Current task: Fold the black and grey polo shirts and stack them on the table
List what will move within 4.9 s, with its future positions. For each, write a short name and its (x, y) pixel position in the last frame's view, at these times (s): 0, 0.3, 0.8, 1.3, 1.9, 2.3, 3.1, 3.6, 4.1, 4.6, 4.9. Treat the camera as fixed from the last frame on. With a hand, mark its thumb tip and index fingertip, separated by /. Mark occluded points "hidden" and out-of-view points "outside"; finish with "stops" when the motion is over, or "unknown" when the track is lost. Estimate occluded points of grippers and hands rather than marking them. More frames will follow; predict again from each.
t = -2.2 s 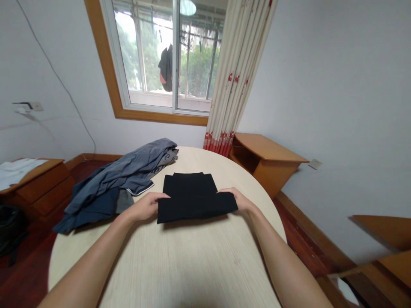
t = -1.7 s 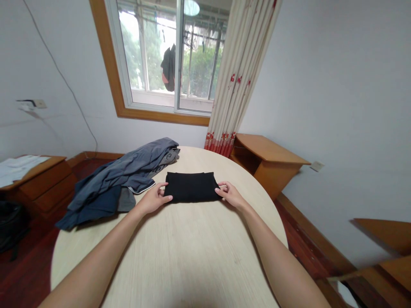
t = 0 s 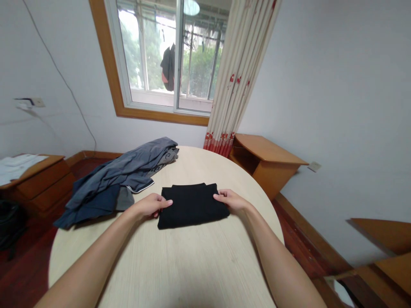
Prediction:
black polo shirt: (192, 205) (193, 205) (192, 205) (191, 200) (190, 196) (189, 197) (188, 205) (191, 205) (190, 199) (191, 187) (220, 174)
left hand: (177, 201)/(162, 209) (171, 201)/(159, 202) (172, 192)/(171, 187) (168, 188)/(169, 180) (186, 197)/(187, 186) (188, 202)/(185, 190) (185, 198)/(182, 188) (181, 198)/(177, 187) (200, 228)/(197, 200) (165, 195)/(160, 186) (166, 197)/(162, 189)
right hand: (213, 197)/(214, 201) (213, 196)/(214, 191) (211, 189)/(210, 183) (208, 188)/(211, 176) (194, 196)/(194, 183) (192, 195)/(194, 185) (193, 195)/(191, 184) (201, 189)/(204, 181) (205, 188)/(206, 181) (198, 204)/(199, 188) (219, 184)/(226, 177)

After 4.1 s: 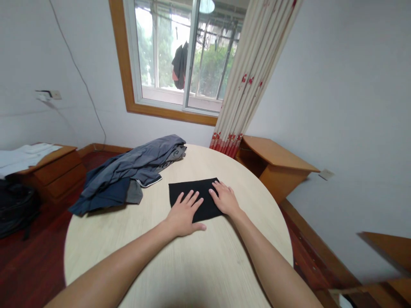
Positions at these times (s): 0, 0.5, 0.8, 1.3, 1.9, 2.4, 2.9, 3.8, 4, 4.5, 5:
black polo shirt: (198, 198) (200, 187) (228, 176) (252, 176) (255, 179) stops
grey polo shirt with black collar: (139, 163) (139, 163) (139, 163) (139, 163) (139, 163) (139, 163) (139, 163) (162, 171) (181, 183) (189, 190) (190, 193)
left hand: (206, 227)/(204, 199) (172, 192)/(167, 183) (173, 195)/(169, 186) (173, 195)/(169, 186) (179, 198)/(170, 188) (164, 175)/(163, 172) (128, 167)/(124, 166) (182, 188)/(182, 186) (202, 204)/(203, 199) (171, 195)/(173, 187) (180, 196)/(178, 198)
right hand: (212, 188)/(213, 182) (205, 203)/(206, 187) (225, 185)/(233, 179) (238, 180)/(247, 177) (208, 191)/(210, 185) (210, 193)/(211, 186) (210, 194)/(211, 187) (208, 193)/(208, 180) (205, 196)/(200, 183) (217, 192)/(210, 189) (216, 202)/(209, 199)

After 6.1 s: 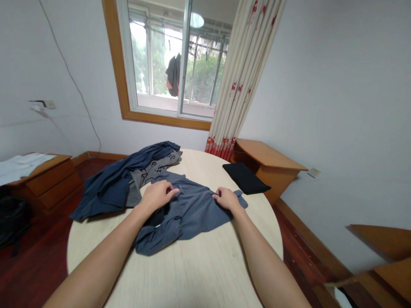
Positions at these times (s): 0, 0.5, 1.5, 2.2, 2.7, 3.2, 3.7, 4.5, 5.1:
grey polo shirt with black collar: (187, 209) (187, 201) (193, 226) (197, 217) (199, 220) (190, 203) (187, 224) (188, 242) (188, 246)
left hand: (178, 192)/(173, 194) (171, 211)/(175, 204) (180, 210)/(195, 210) (162, 182)/(165, 182) (190, 225)/(189, 218) (159, 173)/(155, 177) (108, 160)/(125, 174) (167, 203)/(166, 187) (164, 191)/(162, 189)
right hand: (214, 196)/(217, 196) (218, 196)/(219, 196) (212, 186)/(215, 178) (233, 183)/(233, 177) (210, 216)/(205, 210) (195, 234)/(187, 213) (268, 179)/(246, 186) (217, 196)/(218, 191) (223, 201)/(224, 202)

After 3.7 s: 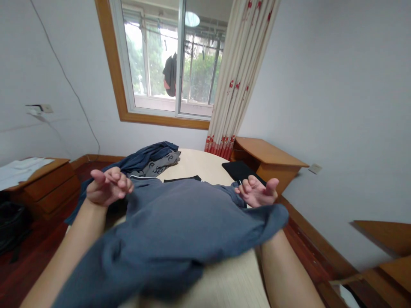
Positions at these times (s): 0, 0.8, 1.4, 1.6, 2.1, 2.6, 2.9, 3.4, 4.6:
grey polo shirt with black collar: (183, 227) (188, 244) (188, 248) (189, 248) (189, 246) (190, 233) (197, 220) (203, 227) (194, 236)
left hand: (101, 163)/(120, 177) (165, 205)/(164, 188) (161, 193)/(160, 191) (159, 190)/(159, 192) (158, 183)/(160, 183) (142, 172)/(143, 172) (148, 154)/(149, 153) (190, 198)/(187, 189) (195, 218)/(195, 205)
right hand: (267, 178)/(245, 185) (216, 196)/(217, 191) (222, 201)/(224, 202) (229, 190)/(230, 191) (228, 189)/(227, 186) (251, 175)/(251, 175) (253, 157)/(251, 155) (206, 191)/(206, 182) (204, 203)/(206, 193)

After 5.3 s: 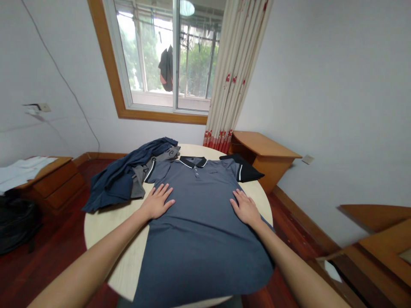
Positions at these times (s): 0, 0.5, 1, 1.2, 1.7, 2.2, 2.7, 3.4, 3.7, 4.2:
left hand: (174, 201)/(172, 189) (190, 189)/(188, 181) (188, 181)/(183, 174) unknown
right hand: (231, 201)/(234, 193) (201, 187)/(203, 179) (209, 172)/(213, 168) (213, 173)/(215, 170) (218, 176)/(217, 175) (217, 177)/(217, 175) (215, 180)/(217, 177) (211, 169)/(216, 165) (213, 168)/(219, 165) (202, 182)/(203, 178)

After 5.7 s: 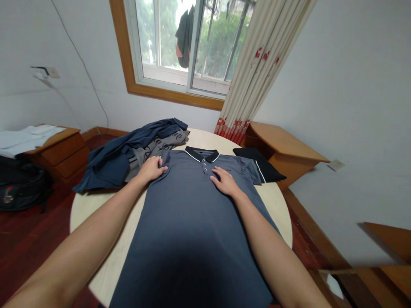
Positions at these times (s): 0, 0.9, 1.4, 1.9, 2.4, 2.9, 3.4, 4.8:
left hand: (167, 167)/(162, 166) (150, 157)/(151, 154) (150, 150)/(151, 148) (157, 165)/(155, 162) (163, 158)/(163, 155) (182, 179)/(174, 161) (177, 166)/(170, 158) (176, 168)/(168, 158)
right hand: (211, 177)/(211, 170) (211, 177)/(211, 171) (211, 177)/(211, 171) (211, 177)/(211, 171) (211, 177)/(211, 171) (194, 165)/(195, 157) (189, 159)/(192, 155) (249, 164)/(251, 163)

